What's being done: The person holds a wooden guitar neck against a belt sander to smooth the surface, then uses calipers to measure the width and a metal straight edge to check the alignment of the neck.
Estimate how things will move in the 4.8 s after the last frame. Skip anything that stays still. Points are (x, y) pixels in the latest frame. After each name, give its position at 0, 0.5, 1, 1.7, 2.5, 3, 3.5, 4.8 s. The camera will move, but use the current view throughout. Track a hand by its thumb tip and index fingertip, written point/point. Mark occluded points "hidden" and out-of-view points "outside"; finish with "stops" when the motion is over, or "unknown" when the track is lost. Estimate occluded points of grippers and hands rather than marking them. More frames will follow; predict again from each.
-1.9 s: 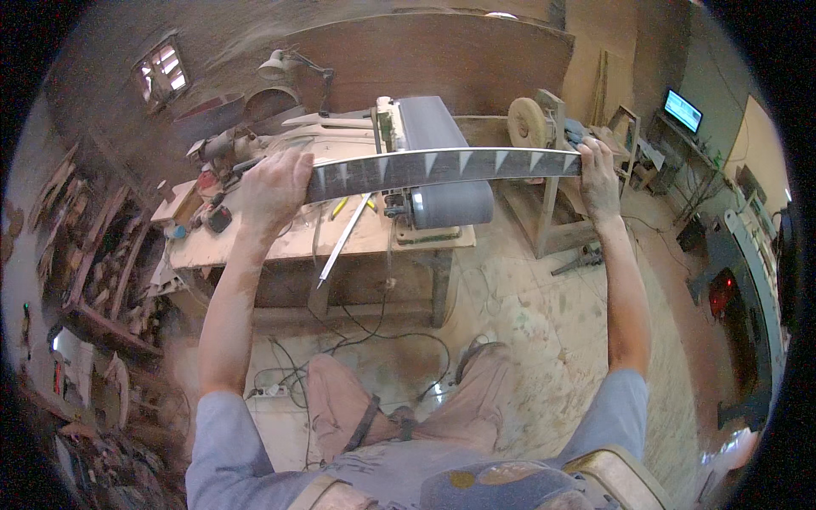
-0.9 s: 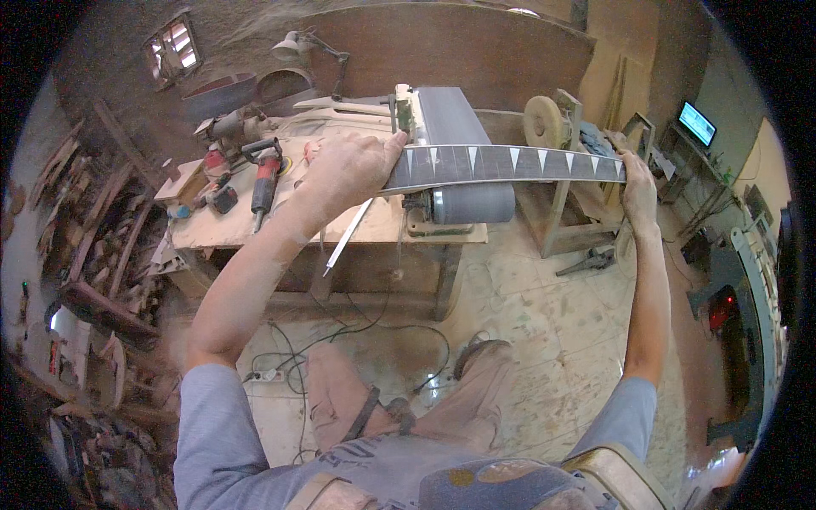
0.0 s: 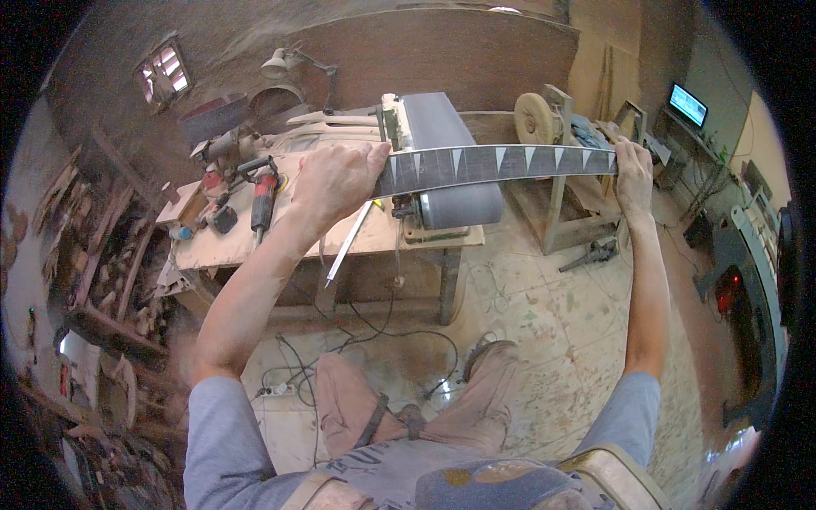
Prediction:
wooden guitar neck: (501, 161) (499, 166) (499, 163) (497, 161) (462, 161) (440, 177) (437, 165) (413, 175)
left hand: (368, 166)/(371, 148) (369, 177)/(376, 163) (362, 175)/(368, 161) (365, 155)/(363, 145) (324, 159)/(305, 167) (307, 188)/(308, 206) (299, 174)/(288, 180) (269, 198)/(271, 204)
right hand: (624, 160)/(618, 142) (620, 172)/(612, 152) (619, 165)/(613, 146) (618, 162)/(616, 146) (588, 160)/(590, 143) (578, 182)/(566, 168) (575, 164)/(572, 143) (557, 180)/(538, 162)

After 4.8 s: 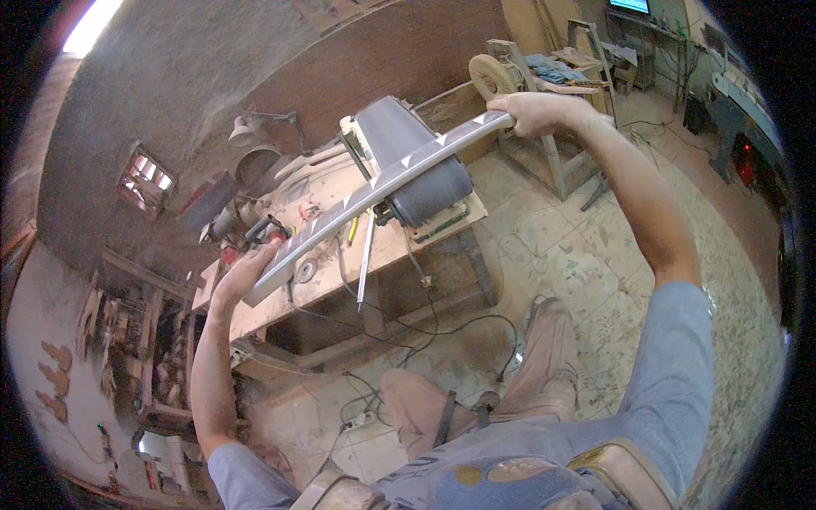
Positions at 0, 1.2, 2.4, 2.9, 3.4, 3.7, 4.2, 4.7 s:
wooden guitar neck: (383, 186) (351, 205) (344, 208) (350, 219) (437, 222) (442, 188) (360, 142) (412, 170)
left hand: (271, 258)/(276, 262) (245, 262)/(247, 285) (241, 261)/(240, 274) (268, 285)/(270, 288) (400, 385)/(423, 356) (447, 372)/(467, 344) (286, 216)/(290, 207) (352, 189)/(344, 212)
right hand: (516, 129)/(492, 120) (487, 139)/(463, 127) (483, 141)/(461, 129) (517, 151)/(490, 146) (529, 57)/(523, 57) (440, 296)/(436, 264) (484, 203)/(476, 177) (498, 142)/(468, 127)

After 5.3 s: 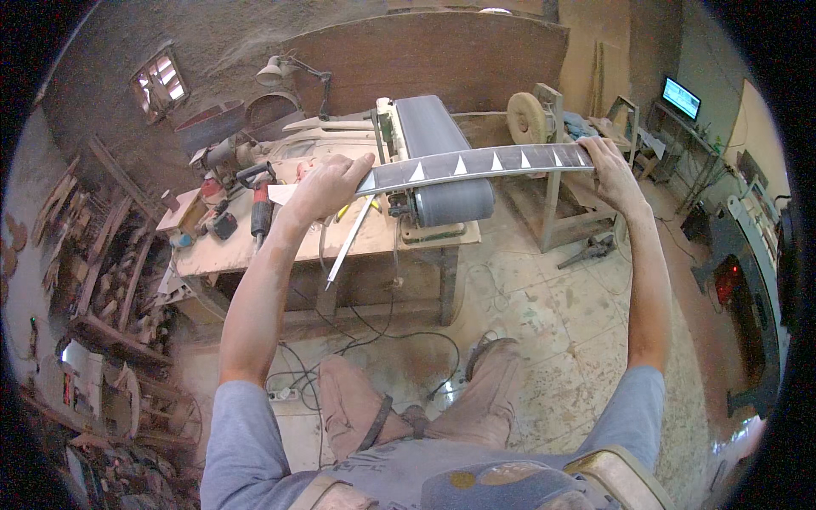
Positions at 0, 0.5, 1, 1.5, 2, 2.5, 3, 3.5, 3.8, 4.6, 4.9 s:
wooden guitar neck: (472, 163) (473, 164) (475, 167) (464, 170) (463, 164) (435, 170) (411, 178) (400, 173) (370, 193) (372, 195) (374, 183)
left hand: (360, 174)/(368, 160) (370, 159)/(356, 173) (364, 181)/(367, 167) (353, 178)/(349, 185) (346, 162)/(336, 172) (309, 179)/(301, 200) (289, 189)/(280, 210) (267, 195)/(262, 211) (261, 207)/(250, 240) (260, 207)/(248, 239) (256, 200)/(249, 215)
right hand: (596, 175)/(580, 141) (592, 163)/(597, 137) (591, 174)/(592, 144) (593, 174)/(585, 144) (594, 158)/(594, 137) (572, 170)/(563, 142) (551, 165)/(542, 146) (534, 157)/(527, 136) (537, 186)/(520, 165) (539, 190)/(520, 165) (519, 164)/(512, 143)

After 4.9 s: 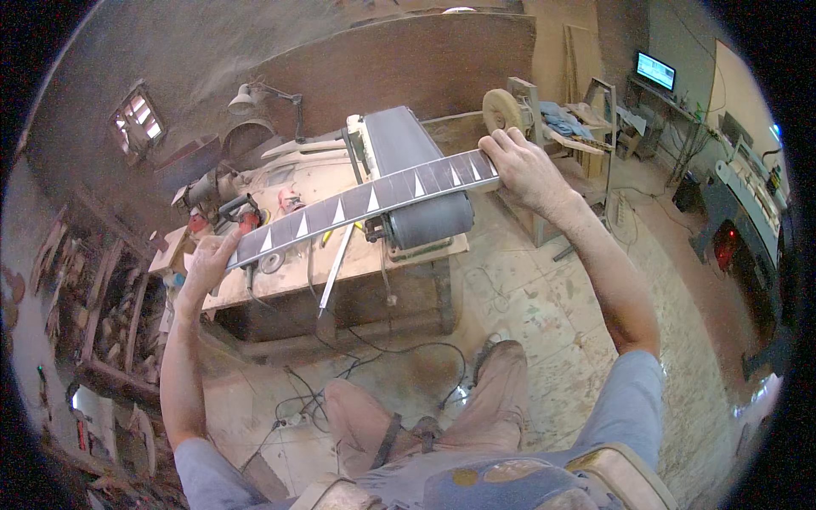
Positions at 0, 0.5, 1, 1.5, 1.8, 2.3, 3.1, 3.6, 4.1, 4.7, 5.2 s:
wooden guitar neck: (351, 207) (347, 207) (366, 206) (359, 193) (343, 197) (438, 180) (485, 165) (480, 163) (485, 163) (479, 173) (486, 166)
left hand: (237, 237)/(233, 252) (239, 227)/(233, 250) (256, 228)/(252, 256) (238, 213)/(235, 228) (230, 217)/(227, 223) (318, 223)/(319, 194) (370, 197)/(371, 181) (367, 195)/(368, 176) (384, 178)/(364, 196) (362, 213)/(372, 183) (382, 179)/(363, 188)
right hand: (497, 167)/(487, 145) (507, 168)/(497, 146) (542, 184)/(522, 166) (510, 157)/(503, 138) (509, 158)/(501, 136) (589, 158)/(574, 128) (607, 144)/(591, 123) (600, 133)/(589, 114) (605, 131)/(598, 110) (606, 150)/(593, 129) (608, 137)/(605, 115)

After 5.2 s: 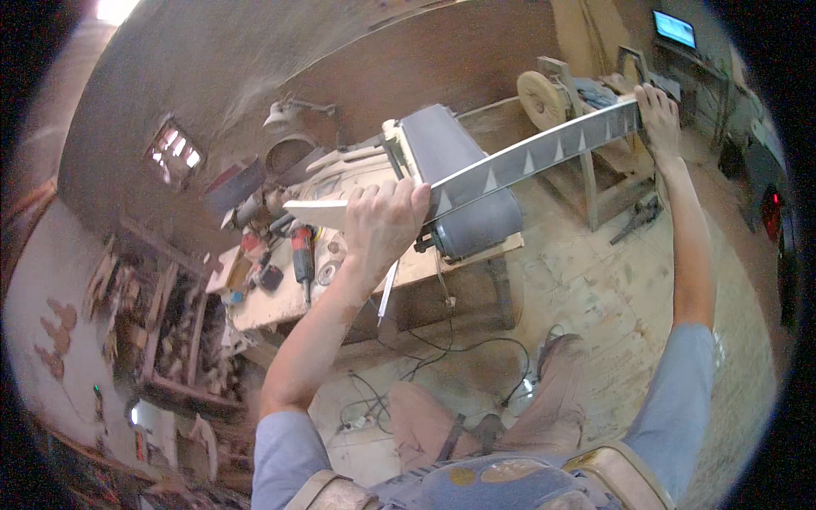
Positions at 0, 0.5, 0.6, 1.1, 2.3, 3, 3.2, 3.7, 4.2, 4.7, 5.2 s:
wooden guitar neck: (527, 158) (510, 172) (507, 169) (500, 171) (467, 186) (446, 188) (443, 192) (432, 207) (430, 198) (418, 215) (420, 205)
left hand: (421, 187)/(404, 198) (389, 227)/(397, 204) (388, 224)/(390, 201) (376, 205)/(367, 217) (338, 250)/(344, 227) (319, 234)/(316, 244) (315, 238)/(312, 250) (319, 269)/(327, 259) (303, 244)/(298, 260) (314, 268)/(322, 263) (293, 252)/(290, 265)
right hand: (644, 110)/(637, 86) (636, 132)/(622, 111) (631, 128)/(619, 108) (637, 120)/(629, 96) (604, 143)/(591, 117) (588, 121)/(581, 100) (587, 127)/(578, 107) (603, 158)/(580, 142) (579, 125)/(570, 107) (607, 161)/(582, 149) (569, 128)/(558, 109)

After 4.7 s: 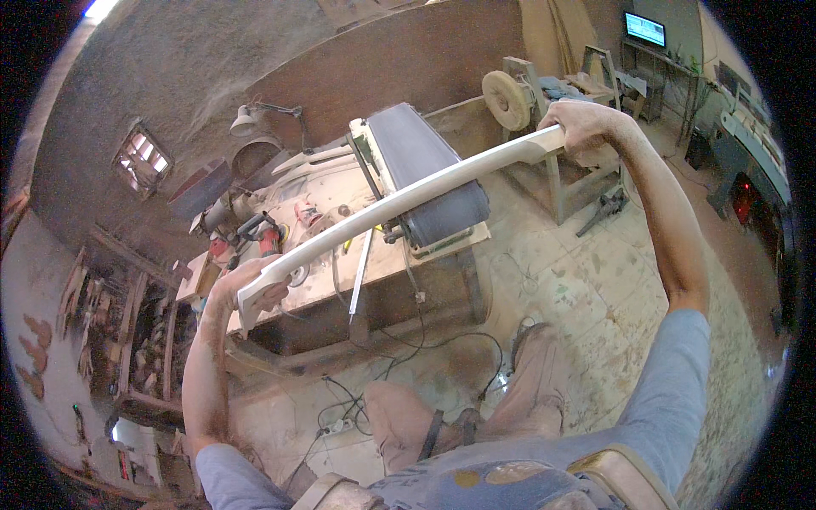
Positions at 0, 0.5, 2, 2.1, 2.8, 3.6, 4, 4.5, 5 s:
wooden guitar neck: (389, 208) (391, 197) (440, 192) (441, 193) (377, 222) (346, 237) (308, 244) (310, 299) (310, 283)
left hand: (286, 265)/(295, 260) (265, 248)/(262, 262) (336, 236)/(341, 233) (325, 242)/(334, 252) (265, 283)/(278, 281) (181, 231)/(218, 260) (222, 301)/(251, 276) (256, 266)/(282, 248) (271, 260)/(297, 249)
right hand: (573, 152)/(549, 141) (536, 121)/(526, 104) (588, 137)/(571, 123) (589, 140)/(573, 129) (554, 165)/(533, 154) (578, 227)/(561, 209) (487, 343)/(479, 328) (414, 386)/(414, 383) (411, 404)/(421, 385)

